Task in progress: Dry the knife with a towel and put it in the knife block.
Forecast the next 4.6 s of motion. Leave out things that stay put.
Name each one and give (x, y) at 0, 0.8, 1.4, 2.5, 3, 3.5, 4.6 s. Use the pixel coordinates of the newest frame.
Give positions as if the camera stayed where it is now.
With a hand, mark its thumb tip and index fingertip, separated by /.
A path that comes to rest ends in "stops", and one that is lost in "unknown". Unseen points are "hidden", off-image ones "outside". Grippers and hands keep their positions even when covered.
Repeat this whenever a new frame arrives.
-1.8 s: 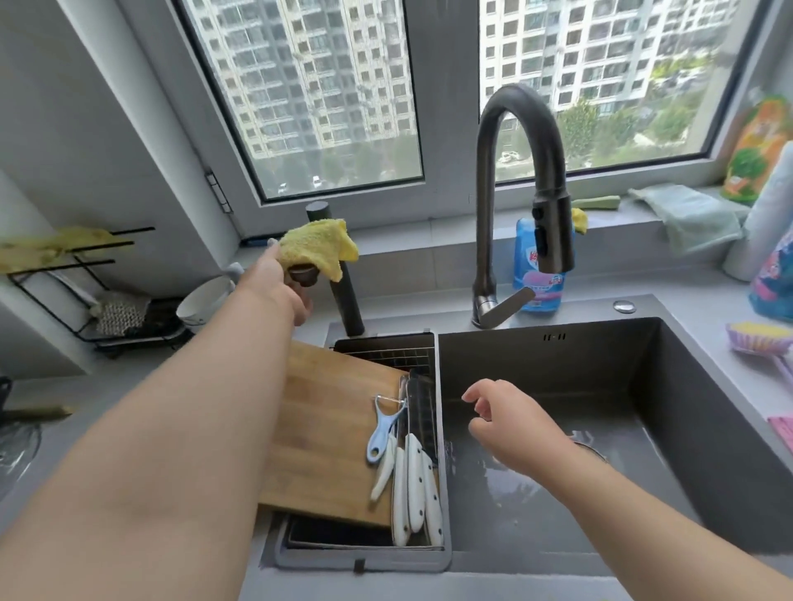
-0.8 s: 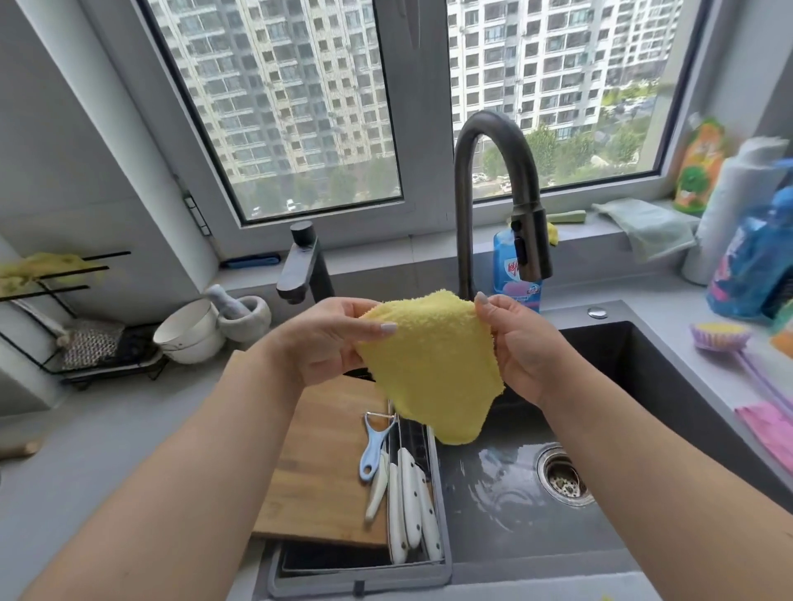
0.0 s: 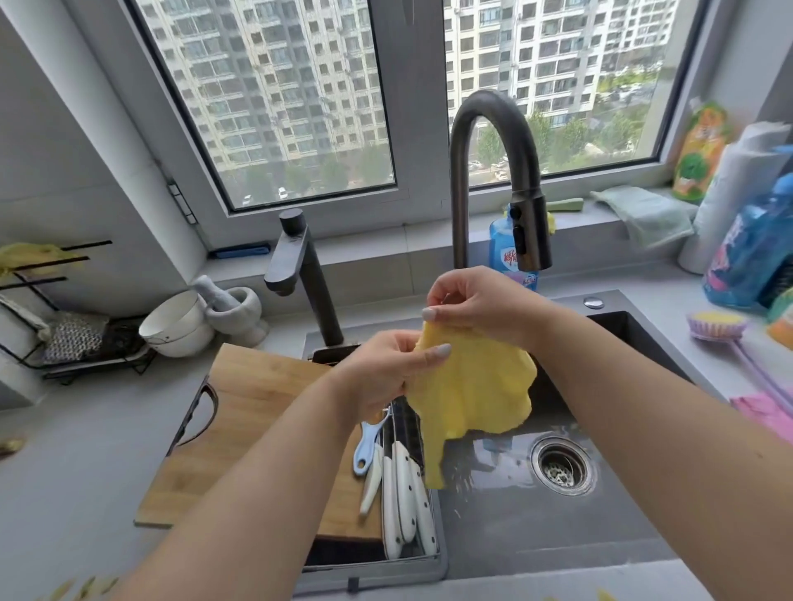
yellow cloth: (471, 384) (416, 375) (404, 334) (422, 408) (469, 370) (504, 393) (384, 340)
white-handled square cleaver: (389, 465) (389, 465) (389, 465) (389, 465) (389, 465) (402, 442) (348, 399)
left hand: (452, 347)/(458, 356) (405, 316)/(420, 322) (347, 249)/(373, 260) (404, 393)/(388, 366) (426, 298)/(427, 320) (407, 465)/(393, 471) (378, 430)/(374, 386)
right hand: (416, 311)/(424, 314) (425, 309)/(423, 308) (424, 264)/(437, 268) (438, 394)/(434, 356) (459, 336)/(463, 351) (519, 358)/(499, 360) (387, 340)/(398, 311)

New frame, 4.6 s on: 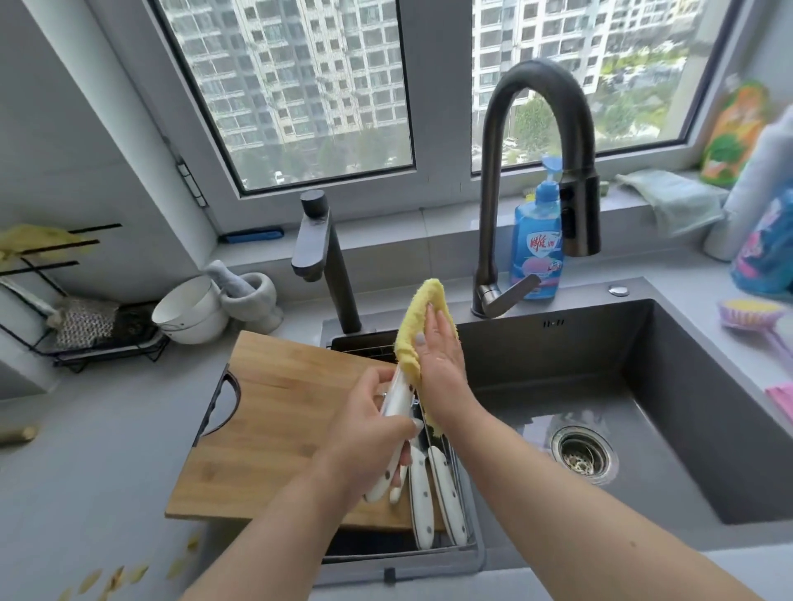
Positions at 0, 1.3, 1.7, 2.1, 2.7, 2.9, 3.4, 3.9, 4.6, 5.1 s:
yellow cloth: (421, 328) (440, 294) (442, 317) (443, 355) (334, 451) (331, 423) (288, 438) (296, 425) stops
white-handled square cleaver: (400, 390) (416, 357) (404, 374) (369, 372) (300, 383) (279, 416) (67, 473) (120, 451) outside hidden
left hand: (419, 422)/(414, 376) (403, 426)/(427, 378) (394, 440)/(428, 389) (356, 450)/(380, 415) (279, 398)/(299, 442) (256, 427)/(281, 462) (143, 510)/(147, 500) (130, 451)/(147, 481) outside unknown
right hand: (421, 328)/(430, 298) (438, 283)/(447, 259) (409, 311)/(408, 282) (449, 315)/(409, 311) (320, 404)/(305, 429) (316, 386)/(303, 413) (249, 424)/(256, 410) (176, 439)/(135, 407) outside unknown

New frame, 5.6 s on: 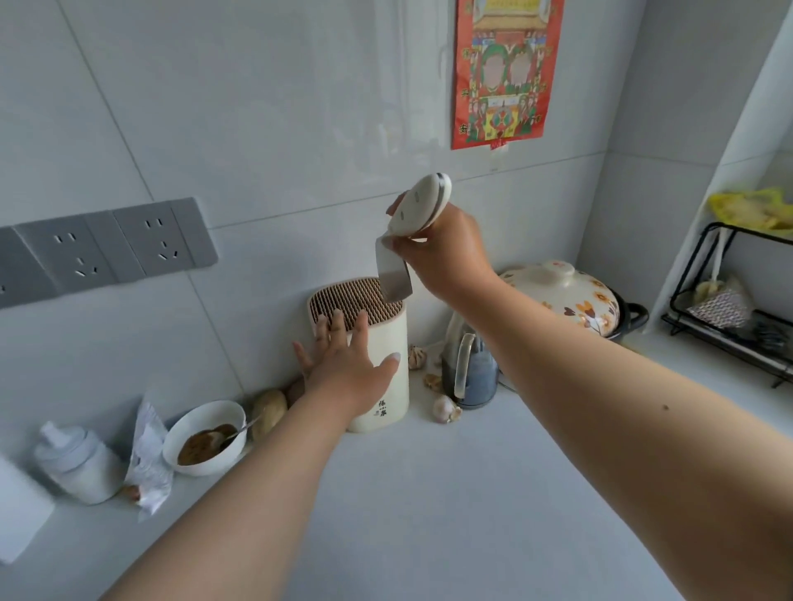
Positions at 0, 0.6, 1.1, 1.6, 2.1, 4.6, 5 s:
white-handled square cleaver: (401, 238) (383, 250) (379, 259) (380, 263) (380, 263) hidden hidden
left hand: (394, 348)/(359, 307) (396, 358)/(360, 304) (397, 366)/(362, 306) (398, 350)/(359, 307) (603, 381)/(595, 360) unknown
right hand: (387, 238)/(393, 214) (365, 244)/(376, 225) (361, 280)/(377, 269) (389, 276)/(410, 265) (598, 286)/(600, 289) unknown

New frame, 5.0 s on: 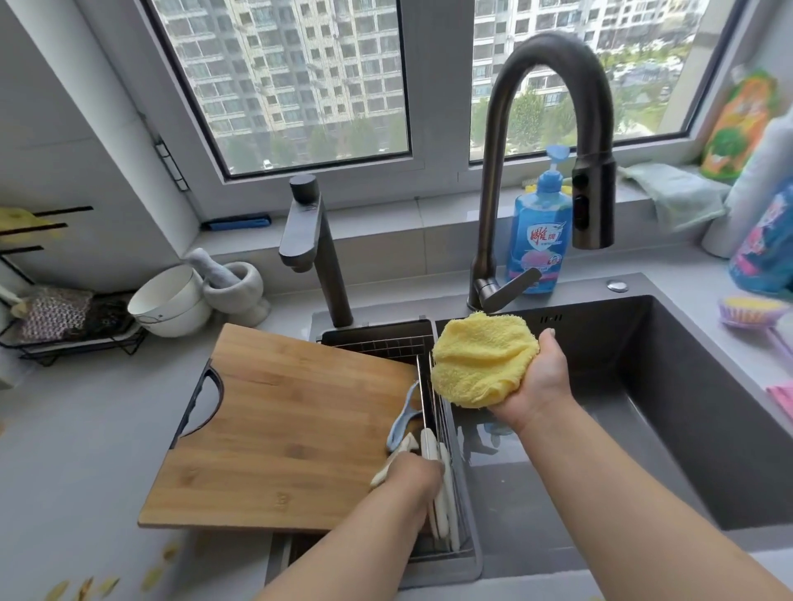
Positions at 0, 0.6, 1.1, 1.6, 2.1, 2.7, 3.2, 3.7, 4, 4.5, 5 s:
yellow cloth: (482, 359) (415, 343) (429, 301) (431, 325) (403, 328) (434, 357) (344, 385) (342, 384) (290, 439) stops
white-handled curved cleaver: (429, 440) (387, 367) (392, 388) (409, 344) (387, 417) (351, 406) (313, 411) (202, 461) (80, 450) outside outside
left hand: (436, 467)/(430, 463) (358, 378)/(377, 389) (367, 412)/(380, 438) (385, 416)/(369, 354) (389, 417)/(397, 442) (337, 495)/(360, 433) (305, 450)/(311, 481) (204, 541)/(222, 529) (92, 465)/(128, 464) outside outside
right hand: (543, 328)/(484, 326) (426, 319)/(403, 316) (420, 299)/(425, 281) (490, 289)/(432, 278) (378, 341)/(367, 305) (434, 331)/(407, 339) (325, 381)/(316, 379) (343, 345)/(344, 359) (226, 367)/(241, 368) outside outside

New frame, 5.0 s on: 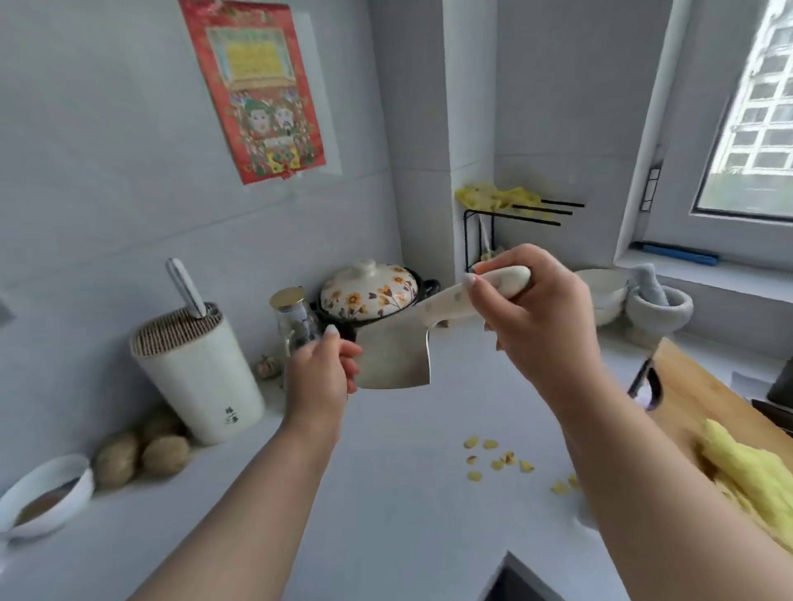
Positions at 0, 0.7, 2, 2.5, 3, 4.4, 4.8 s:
yellow cloth: (750, 473) hidden hidden hidden hidden outside outside
white-handled curved cleaver: (421, 331) (149, 270) (122, 302) (132, 304) (132, 304) hidden hidden
left hand: (330, 330)/(359, 354) (128, 371)/(139, 357) (142, 386)/(137, 347) (155, 393)/(138, 356) (338, 382)/(348, 370) outside outside
right hand: (470, 275)/(477, 280) (160, 217)/(188, 204) (91, 276)/(120, 261) (119, 294)/(144, 266) (297, 285)/(317, 281) outside outside

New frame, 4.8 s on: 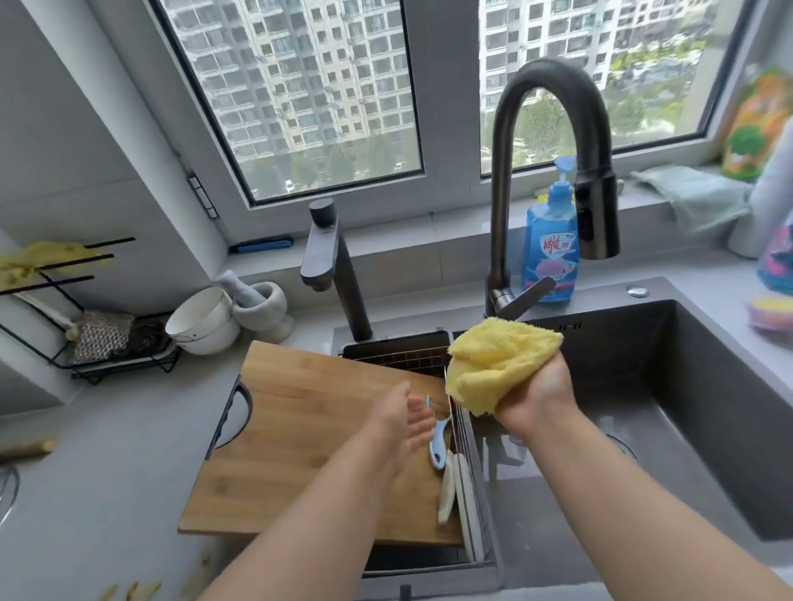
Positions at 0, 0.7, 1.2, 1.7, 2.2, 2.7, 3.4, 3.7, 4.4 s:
yellow cloth: (498, 361) (537, 370) (529, 369) (457, 392) (446, 384) (470, 363) (441, 363) (450, 339) (332, 425)
white-handled santoku knife: (463, 468) (463, 468) (466, 448) (420, 397) (423, 394) (417, 410) (413, 395) (366, 433) (272, 407)
left hand: (409, 388)/(425, 406) (441, 389)/(457, 432) (470, 458)/(467, 438) (419, 405)/(417, 399) (423, 423)/(420, 410) (409, 472)/(406, 422) (383, 441)/(415, 466) (320, 484)/(359, 512) (303, 442)/(320, 439)
right hand: (533, 330)/(494, 322) (573, 344)/(533, 335) (563, 342)/(525, 335) (472, 359)/(440, 373) (419, 367)/(447, 366) (447, 338)/(460, 347) (418, 339)/(419, 342) (433, 313)/(443, 323) (309, 388)/(311, 402)

